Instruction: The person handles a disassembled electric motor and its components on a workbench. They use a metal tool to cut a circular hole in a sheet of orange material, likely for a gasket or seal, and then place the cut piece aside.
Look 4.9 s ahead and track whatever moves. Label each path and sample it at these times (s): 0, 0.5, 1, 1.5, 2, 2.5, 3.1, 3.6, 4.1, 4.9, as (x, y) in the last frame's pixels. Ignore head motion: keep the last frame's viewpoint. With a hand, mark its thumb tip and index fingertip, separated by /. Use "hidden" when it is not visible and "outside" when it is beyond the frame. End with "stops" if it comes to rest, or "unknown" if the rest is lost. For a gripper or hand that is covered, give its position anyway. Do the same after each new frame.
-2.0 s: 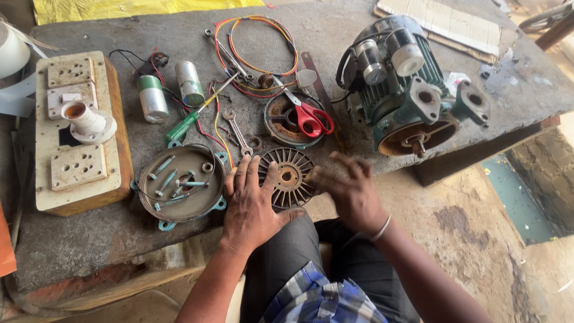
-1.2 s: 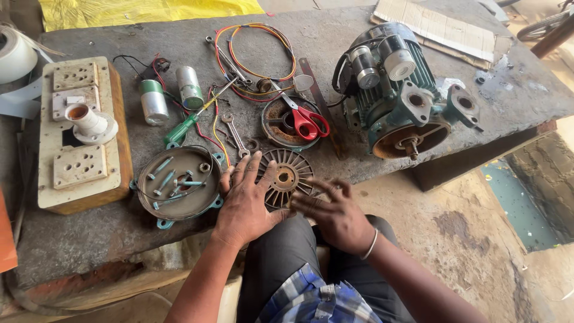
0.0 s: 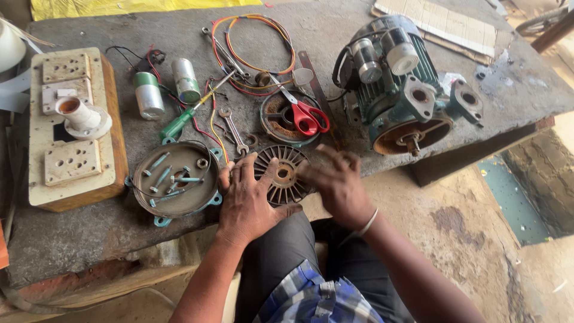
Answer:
left hand: (302, 208)/(272, 159) (300, 207)/(273, 157) (300, 206)/(272, 157) (300, 207)/(272, 156) (299, 206)/(272, 156) (301, 207)/(279, 159) (300, 206)/(285, 162) (295, 204)/(287, 158) unknown
right hand: (315, 184)/(295, 177) (325, 193)/(304, 181) (330, 192)/(305, 180) (323, 190)/(304, 176) (319, 184)/(299, 173) (316, 190)/(296, 178) (322, 202)/(310, 191) (328, 197)/(309, 183) (331, 204)/(317, 186) (324, 201)/(303, 187)

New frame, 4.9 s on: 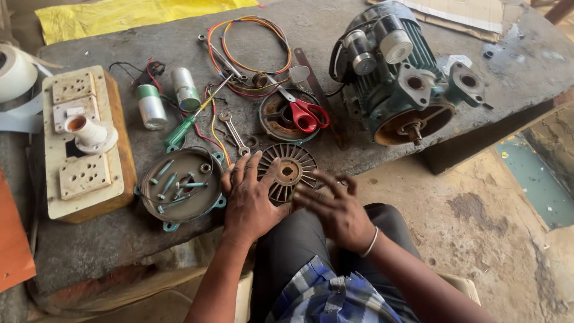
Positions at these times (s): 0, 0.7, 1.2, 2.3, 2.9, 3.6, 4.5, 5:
right hand: (325, 197)/(303, 185) (327, 194)/(306, 182) (327, 190)/(303, 180) (322, 193)/(300, 183) (320, 200)/(302, 188) (327, 192)/(307, 185) (331, 178)/(324, 170) (322, 192)/(307, 185)

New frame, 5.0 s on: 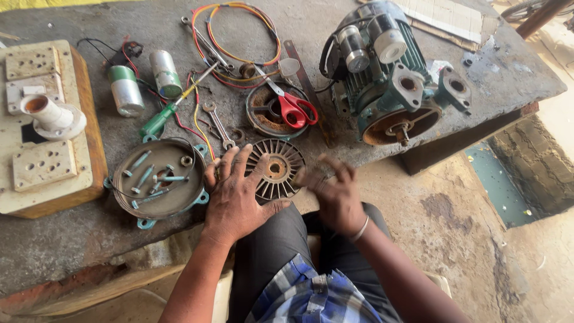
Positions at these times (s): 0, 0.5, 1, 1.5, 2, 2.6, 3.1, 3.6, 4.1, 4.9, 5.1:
right hand: (310, 191)/(296, 183) (314, 193)/(296, 185) (317, 189)/(299, 182) (318, 190)/(294, 180) (311, 184)/(288, 178) (312, 184)/(286, 175) (313, 184)/(290, 175) (324, 190)/(299, 178) (324, 188)/(298, 176) (317, 189)/(298, 180) (324, 187)/(300, 179)

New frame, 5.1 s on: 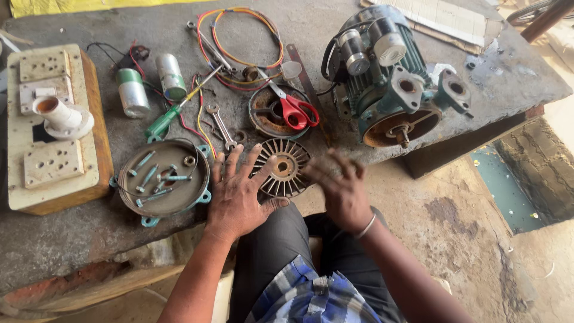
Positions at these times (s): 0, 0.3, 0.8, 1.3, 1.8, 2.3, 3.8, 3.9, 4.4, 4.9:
small piece of sandpaper: hidden hidden hidden hidden hidden hidden hidden hidden (326, 175) (312, 175)
left hand: (289, 204)/(274, 155) (288, 202)/(275, 156) (287, 201)/(276, 158) (291, 202)/(277, 159) (288, 201)/(270, 155) (286, 199)/(272, 154) (291, 200)/(286, 164) stops
right hand: (323, 187)/(300, 179) (321, 190)/(299, 179) (325, 187)/(302, 177) (319, 184)/(297, 172) (319, 181)/(296, 172) (322, 186)/(295, 178) (326, 191)/(302, 180) (331, 187)/(306, 175) (337, 189)/(319, 180) (323, 189)/(313, 175)

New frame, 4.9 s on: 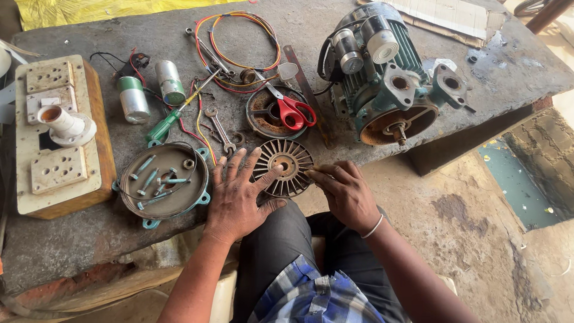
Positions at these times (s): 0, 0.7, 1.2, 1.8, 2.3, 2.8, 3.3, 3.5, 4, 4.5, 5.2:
right hand: (319, 188)/(308, 174) (317, 194)/(298, 181) (316, 191)/(298, 181) (317, 194)/(294, 186) (321, 186)/(300, 177) (316, 188)/(302, 181) (318, 190)/(303, 183) (317, 188)/(302, 181) (321, 185)/(302, 180) (315, 194)/(300, 183) (312, 199)/(298, 179)

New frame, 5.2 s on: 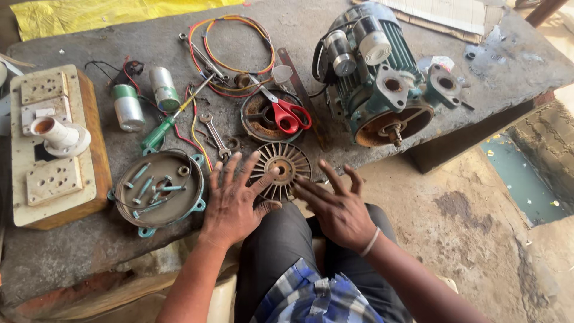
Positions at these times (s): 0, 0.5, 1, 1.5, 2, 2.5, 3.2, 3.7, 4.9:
small piece of sandpaper: hidden hidden hidden hidden (341, 183) (298, 180) hidden hidden hidden
left hand: (280, 207)/(279, 167) (284, 212)/(276, 168) (297, 206)/(272, 152) (296, 203)/(271, 149) (297, 206)/(272, 149) (297, 208)/(271, 154) (296, 209)/(265, 152) (294, 208)/(268, 154) (291, 208)/(272, 157)
right hand: (306, 204)/(291, 184) (358, 202)/(347, 186) (306, 203)/(291, 184) (305, 198)/(290, 180) (343, 193)/(334, 181) (313, 197)/(299, 177) (308, 189)/(287, 179) (302, 197)/(284, 181) (312, 190)/(294, 177)

